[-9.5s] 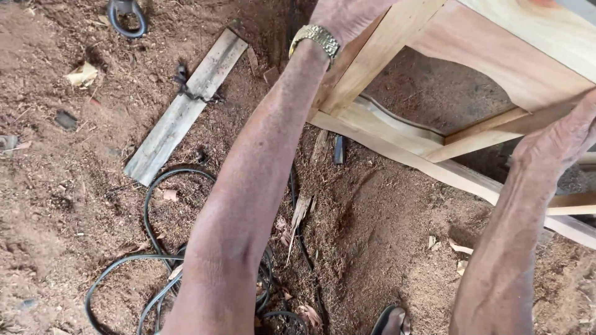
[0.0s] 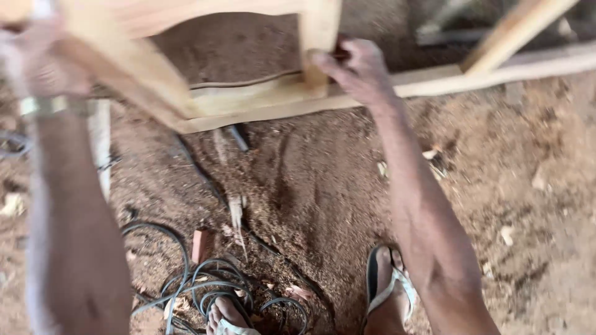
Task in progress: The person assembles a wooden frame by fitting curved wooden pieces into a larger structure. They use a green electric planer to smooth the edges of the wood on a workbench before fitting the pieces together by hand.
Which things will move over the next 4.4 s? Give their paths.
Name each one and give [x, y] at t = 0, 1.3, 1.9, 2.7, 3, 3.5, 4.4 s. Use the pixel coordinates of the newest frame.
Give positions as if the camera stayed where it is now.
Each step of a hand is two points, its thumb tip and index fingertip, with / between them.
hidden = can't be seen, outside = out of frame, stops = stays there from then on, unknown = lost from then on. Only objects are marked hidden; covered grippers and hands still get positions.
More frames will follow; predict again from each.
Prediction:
wooden frame with curved inserts: [312, 47] [311, 31] [309, 44] [326, 37] [329, 36] [316, 44] [321, 50]
left hand: [78, 4]/outside [175, 38]/[36, 1] [170, 37]/[62, 16] [179, 38]/[69, 26] [182, 39]/[77, 29] [177, 44]/[62, 17] [168, 43]/[77, 25]
right hand: [317, 62]/[328, 64] outside outside outside outside outside outside

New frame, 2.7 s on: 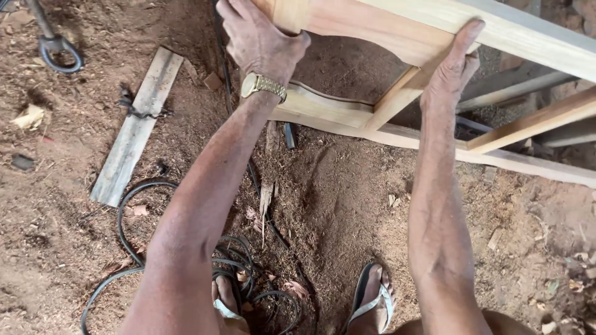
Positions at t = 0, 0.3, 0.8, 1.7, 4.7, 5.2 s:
wooden frame with curved inserts: [419, 84] [417, 83] [406, 85] [405, 90] [377, 95] [372, 103]
left hand: [303, 38]/outside [301, 40]/outside [296, 42]/outside [289, 38]/outside [265, 23]/outside [264, 34]/[261, 27]
right hand: [466, 33]/[454, 33] [467, 37]/[454, 56] [466, 36]/[450, 52] [442, 61]/[432, 48] unknown

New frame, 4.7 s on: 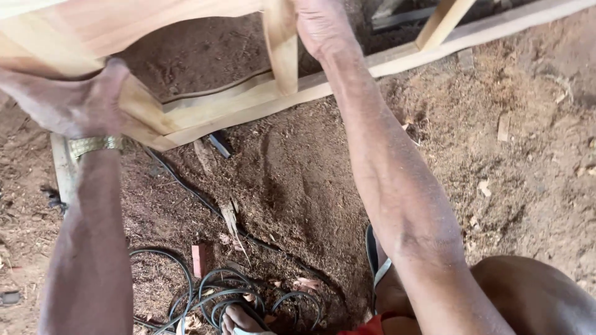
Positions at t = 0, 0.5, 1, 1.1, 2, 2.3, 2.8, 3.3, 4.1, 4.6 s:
wooden frame with curved inserts: [279, 51] [272, 66] [263, 84] [264, 86] [285, 64] [267, 61] [254, 73] [267, 74] [274, 51] [279, 54]
left hand: [98, 56]/outside [99, 71]/[93, 65] [107, 67]/[103, 61] [106, 67]/[96, 63] [113, 84]/outside [101, 67]/[59, 51] [88, 87]/[84, 78] [96, 85]/[93, 83] [107, 63]/[78, 60] [93, 83]/[15, 80]

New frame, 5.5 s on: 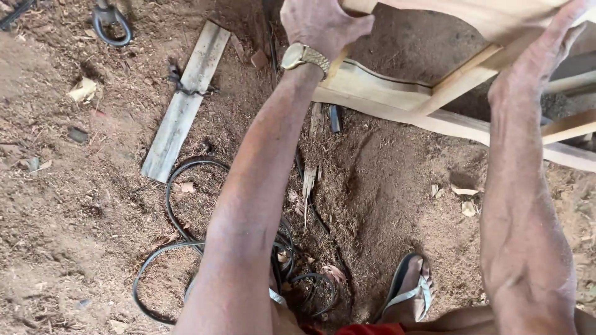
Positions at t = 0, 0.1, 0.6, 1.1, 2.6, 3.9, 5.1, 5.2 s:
wooden frame with curved inserts: [456, 79] [458, 76] [489, 71] [480, 72] [473, 67] [470, 70] [431, 79] [432, 80]
left hand: [368, 19]/outside [367, 18]/outside [349, 16]/outside [343, 24]/[333, 1] [308, 79]/[290, 61] [360, 4]/outside [310, 3]/outside [309, 3]/outside
right hand: [576, 12]/[595, 16] [579, 17]/outside [575, 10]/[556, 0] [561, 17]/[568, 13] [556, 17]/[534, 22] [562, 24]/[551, 4] [412, 108]/[419, 102] [414, 108]/[420, 101]

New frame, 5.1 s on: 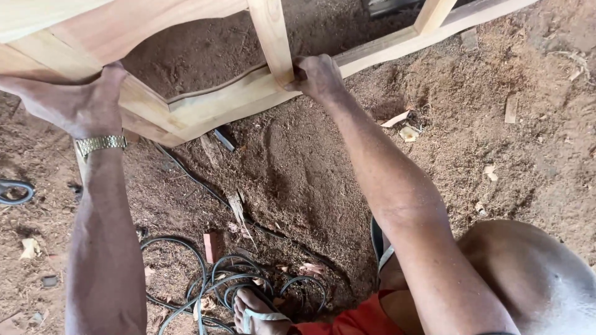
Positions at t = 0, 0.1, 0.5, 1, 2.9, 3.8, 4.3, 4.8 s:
wooden frame with curved inserts: [275, 47] [276, 47] [279, 29] [275, 27] [271, 46] [268, 41] [273, 42] [274, 25]
left hand: [108, 74]/outside [105, 75]/outside [119, 75]/outside [119, 67]/outside [136, 58]/[112, 61] [126, 54]/[64, 54] [134, 57]/[77, 56] [134, 57]/[21, 59]
right hand: [286, 80]/[289, 69] [285, 80]/[288, 68] [287, 86]/[286, 56] [286, 83]/[290, 68] outside outside outside outside

